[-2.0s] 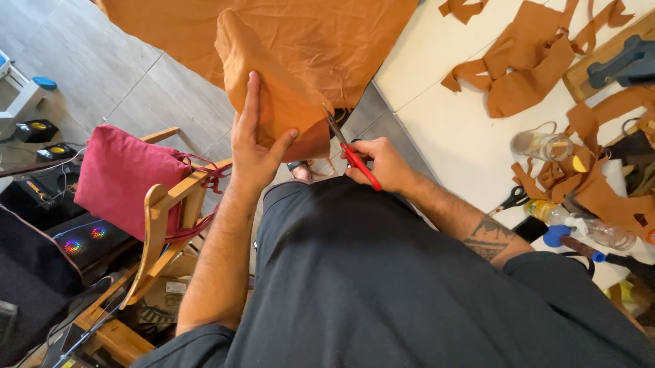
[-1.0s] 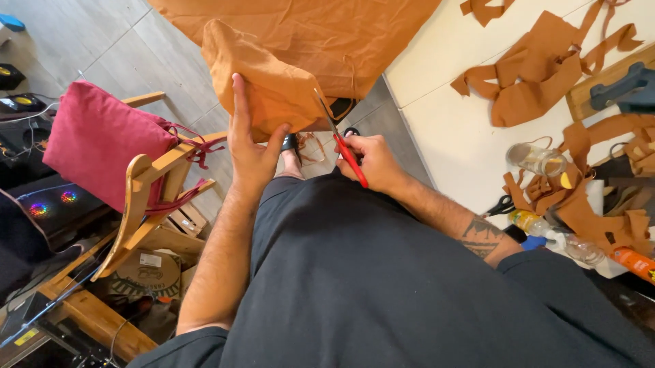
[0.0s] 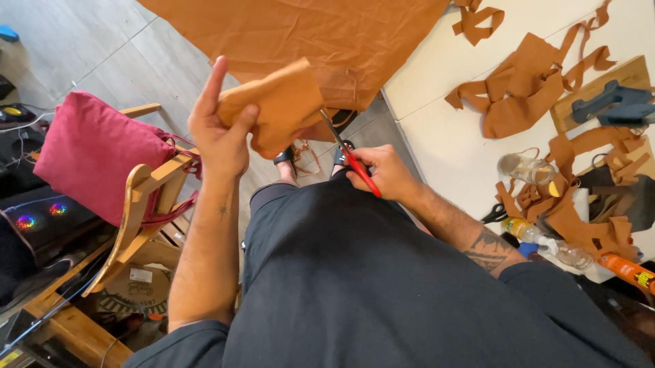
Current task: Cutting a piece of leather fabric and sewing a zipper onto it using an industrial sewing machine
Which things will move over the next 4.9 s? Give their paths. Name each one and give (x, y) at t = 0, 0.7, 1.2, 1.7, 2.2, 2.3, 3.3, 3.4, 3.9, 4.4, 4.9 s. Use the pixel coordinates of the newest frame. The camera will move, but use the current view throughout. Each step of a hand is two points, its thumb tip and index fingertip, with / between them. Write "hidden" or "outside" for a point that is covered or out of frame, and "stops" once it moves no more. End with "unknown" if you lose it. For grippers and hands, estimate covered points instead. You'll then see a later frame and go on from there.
red-handled scissors: (348, 154) (351, 163) (346, 156) (348, 157) (350, 154) (348, 155) (350, 157) (350, 155) (353, 153) (359, 142) (357, 138)
plain orange fabric strip: (274, 104) (256, 97) (266, 99) (264, 100) (281, 107) (280, 108) (296, 118) (298, 119) (297, 120) (312, 128) (312, 131)
left hand: (253, 105)/(220, 62) (275, 121)/(219, 80) (280, 125)/(230, 82) (277, 124)/(227, 82) (298, 141)/(261, 99) (298, 141)/(259, 100) (307, 154)/(276, 116) (308, 156)/(279, 119) (307, 154)/(278, 116) (315, 160)/(296, 125) (316, 161)/(304, 125)

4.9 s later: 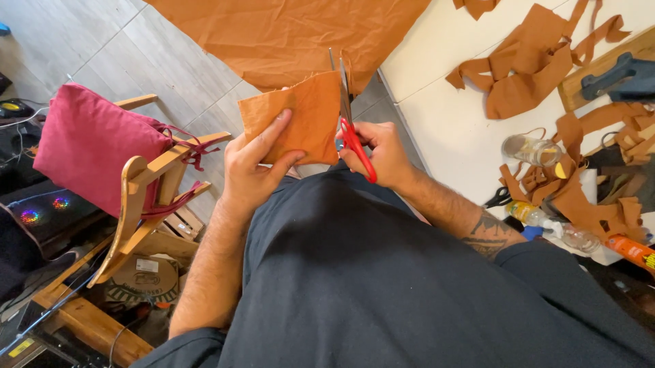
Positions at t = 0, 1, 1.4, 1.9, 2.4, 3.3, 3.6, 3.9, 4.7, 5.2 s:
red-handled scissors: (348, 125) (473, 140) stops
plain orange fabric strip: (297, 118) (91, 71) (10, 52) outside outside outside outside outside hidden hidden
right hand: (337, 152)/(343, 147) (464, 155)/(478, 143) (336, 85)/(353, 66) (535, 113)/(540, 116) outside outside outside unknown

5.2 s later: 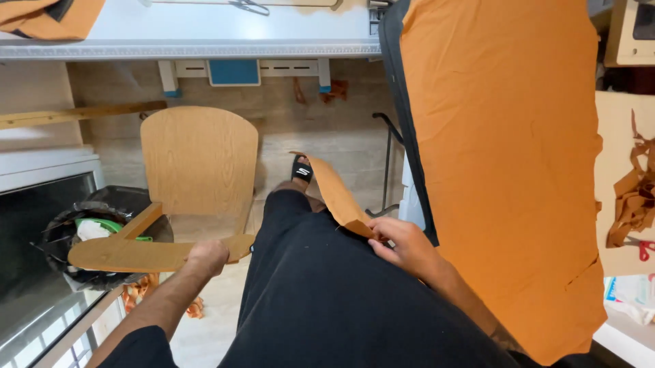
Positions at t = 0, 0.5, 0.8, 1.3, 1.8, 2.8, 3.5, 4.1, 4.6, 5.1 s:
plain orange fabric strip: (336, 194) (375, 173) (355, 158) (233, 79) outside outside outside outside (51, 11) (88, 14)
wooden chair without cushion: (189, 194) (187, 209) (194, 228) (202, 213) stops
orange fabric with black zipper: (49, 17) (49, 17) (49, 17) (49, 17) outside outside outside hidden outside outside
left hand: (218, 263)/(218, 262) (222, 275)/(221, 274) (237, 289)/(228, 284) (153, 145)/(145, 125) outside outside outside outside outside (64, 63)/(71, 35)
right hand: (368, 239)/(376, 240) (384, 189)/(395, 190) (369, 163)/(382, 166) (248, 79)/(258, 80) outside outside outside outside (74, 16)/(79, 11) (112, 15)/(125, 18)

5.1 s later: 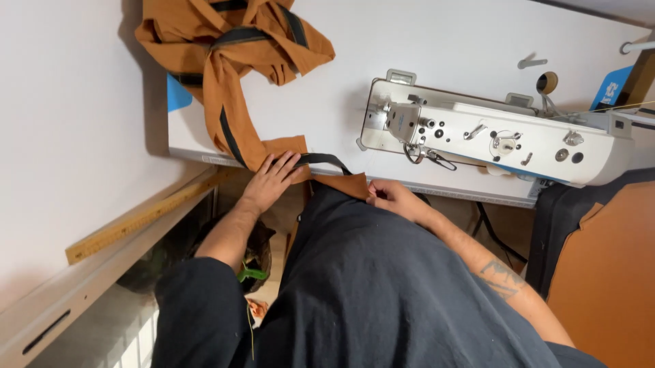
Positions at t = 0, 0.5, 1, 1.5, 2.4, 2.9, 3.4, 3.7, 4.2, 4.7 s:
plain orange fabric strip: (345, 185) (347, 193) (361, 190) (347, 192) (375, 200) (357, 147) (267, 157) (284, 153) (232, 127) (275, 114)
orange fabric with black zipper: (235, 77) (256, 76) (259, 67) (259, 76) (255, 93) (238, 120) stops
left hand: (284, 177)/(301, 162) (328, 113)/(340, 113) (315, 98)/(316, 95) (318, 145)/(334, 93) (330, 137)/(357, 112) (333, 184)/(316, 149) (222, 158)/(250, 136) (249, 166)/(273, 139) (150, 98)/(179, 67) unknown
right hand: (366, 194)/(373, 197) (368, 203)/(380, 206) (379, 202)/(391, 206) (363, 210)/(375, 209) (396, 201)/(397, 202) (382, 144)/(372, 135) (349, 180)/(346, 166) (323, 211)/(317, 180) (352, 204)/(357, 201) (335, 129)/(324, 101)

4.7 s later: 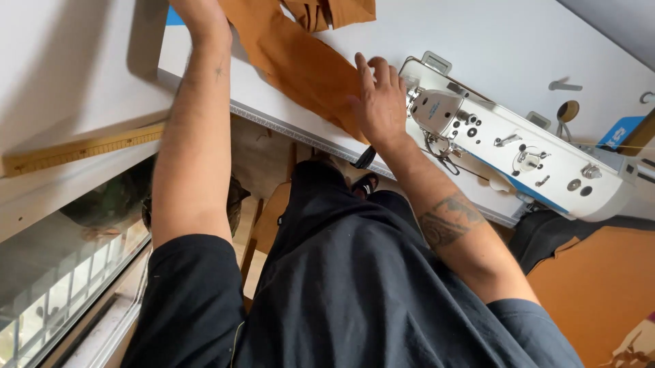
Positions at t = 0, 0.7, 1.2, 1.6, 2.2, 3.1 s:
orange fabric with black zipper: (327, 14) (327, 14) (327, 14) (327, 14) (393, 135) (320, 4)
right hand: (360, 99)/(359, 62) (382, 160)/(389, 148) (366, 177)/(387, 154) (346, 170)/(363, 169) (417, 147)/(423, 143) (395, 151)/(411, 141)

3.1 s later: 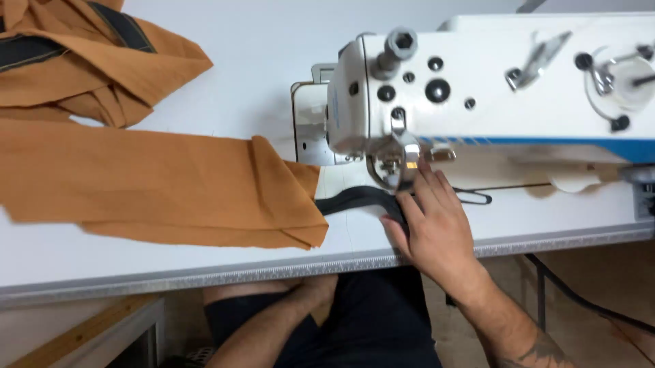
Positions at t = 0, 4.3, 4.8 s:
plain orange fabric strip: (154, 179) (117, 210) (89, 212)
left hand: (346, 299)/(340, 283) (234, 255)/(221, 239) (201, 305)/(187, 270)
right hand: (380, 218)/(395, 189) (509, 309)/(530, 301) (262, 288)/(246, 254)

